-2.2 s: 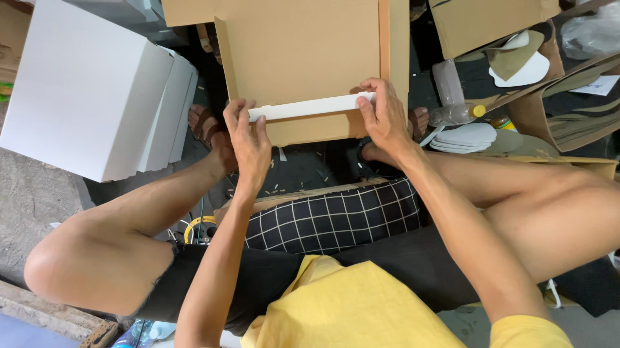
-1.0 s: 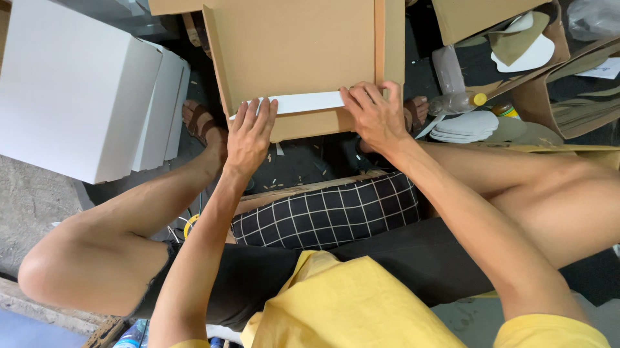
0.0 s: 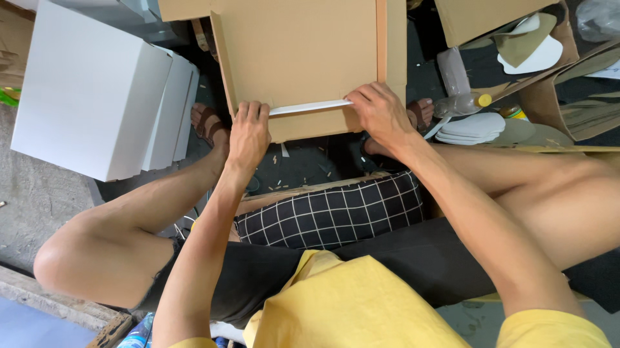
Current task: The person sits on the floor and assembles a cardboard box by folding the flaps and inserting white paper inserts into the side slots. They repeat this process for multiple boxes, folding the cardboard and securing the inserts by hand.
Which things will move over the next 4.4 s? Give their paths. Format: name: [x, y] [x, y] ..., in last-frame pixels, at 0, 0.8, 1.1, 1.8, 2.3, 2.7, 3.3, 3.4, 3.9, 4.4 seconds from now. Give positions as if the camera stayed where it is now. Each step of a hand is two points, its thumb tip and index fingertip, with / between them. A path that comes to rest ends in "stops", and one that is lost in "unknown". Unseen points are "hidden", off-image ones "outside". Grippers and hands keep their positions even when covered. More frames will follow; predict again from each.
brown and white folding cardboard box: [298, 43] [300, 41] [304, 41] [298, 49] [307, 55] [308, 55] [303, 55] stops
left hand: [260, 119]/[265, 108] [270, 118]/[260, 115] [270, 135]/[259, 133] [246, 132]/[248, 132] [265, 140]/[272, 137] [268, 139]/[269, 133] [263, 136]/[260, 138] [261, 136]/[260, 138] [260, 137]/[256, 134] [259, 140]/[239, 145]
right hand: [350, 99]/[352, 101] [345, 107]/[353, 102] [367, 129]/[367, 120] [342, 134]/[347, 131] [286, 141]/[284, 134] [297, 142]/[296, 135] [384, 130]/[373, 104] [376, 131]/[365, 107] [356, 138]/[348, 115] [374, 131]/[394, 129]

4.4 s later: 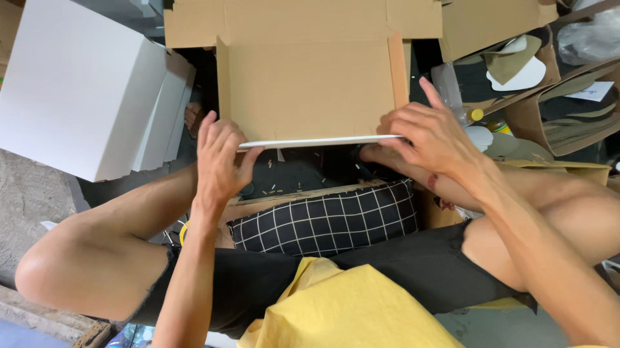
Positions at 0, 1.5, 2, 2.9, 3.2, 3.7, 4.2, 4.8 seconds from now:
brown and white folding cardboard box: [310, 60] [312, 44] [315, 47] [311, 34] [309, 22] [325, 40] [321, 31] [319, 34]
left hand: [264, 145]/[244, 149] [242, 85]/[232, 70] [176, 13]/[171, 36] outside outside outside outside outside
right hand: [380, 140]/[398, 139] [377, 76]/[390, 49] outside/[461, 6] outside outside outside [220, 44]/[223, 11] outside

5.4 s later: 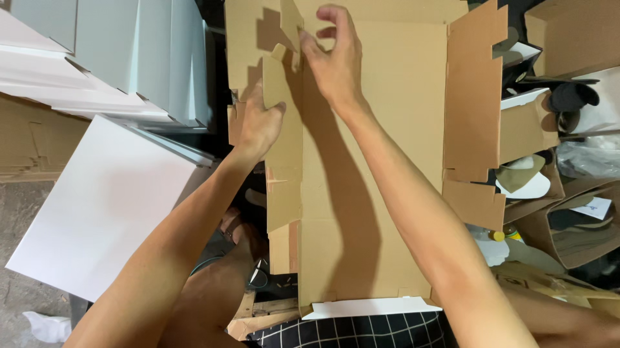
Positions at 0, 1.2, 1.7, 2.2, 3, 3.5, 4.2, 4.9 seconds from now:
brown and white folding cardboard box: [373, 159] [375, 142] [372, 145] [384, 159] [382, 157] [389, 149] [378, 155] [415, 161]
left hand: [278, 106]/[276, 82] [268, 108]/[245, 68] [217, 39]/outside [250, 21]/outside [370, 154]/[383, 134] [371, 154]/[380, 131] [203, 133]/[223, 83] [287, 155]/[283, 139]
right hand: [300, 38]/[312, 16] [352, 234]/[352, 207] [321, 229]/[316, 196] [478, 252]/[516, 263] [553, 223]/[576, 197] [566, 195]/[577, 179] [362, 261]/[367, 234] [451, 233]/[446, 242]

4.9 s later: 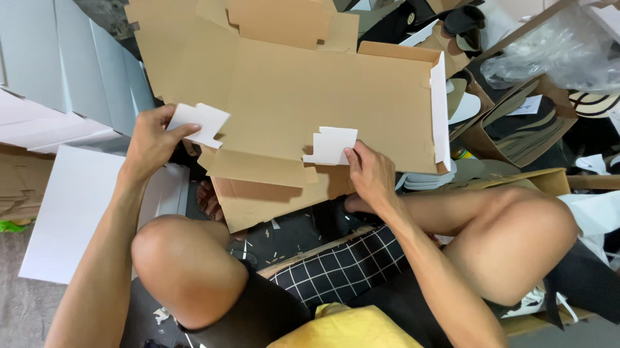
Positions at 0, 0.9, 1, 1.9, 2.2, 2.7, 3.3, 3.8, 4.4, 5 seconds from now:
brown and white folding cardboard box: [295, 102] [303, 103] [302, 104] [302, 107] [300, 110] [299, 113] [295, 112] [293, 114] [290, 116] [296, 119]
left hand: [199, 128]/[192, 117] [282, 175]/[281, 178] [283, 174]/[281, 178] [279, 176]/[287, 175] [279, 181]/[286, 183] [282, 183]/[284, 188] [308, 184]/[308, 163] [333, 169]/[334, 172] [328, 171]/[333, 173] [337, 175]/[341, 174]
right hand: [347, 149]/[351, 160] [338, 169]/[334, 173] [340, 167]/[337, 173] [333, 172]/[326, 174] [323, 176]/[319, 178] [321, 180]/[317, 179] [346, 193]/[362, 181] [343, 186]/[343, 168] [344, 187]/[342, 171] [348, 181]/[346, 171]

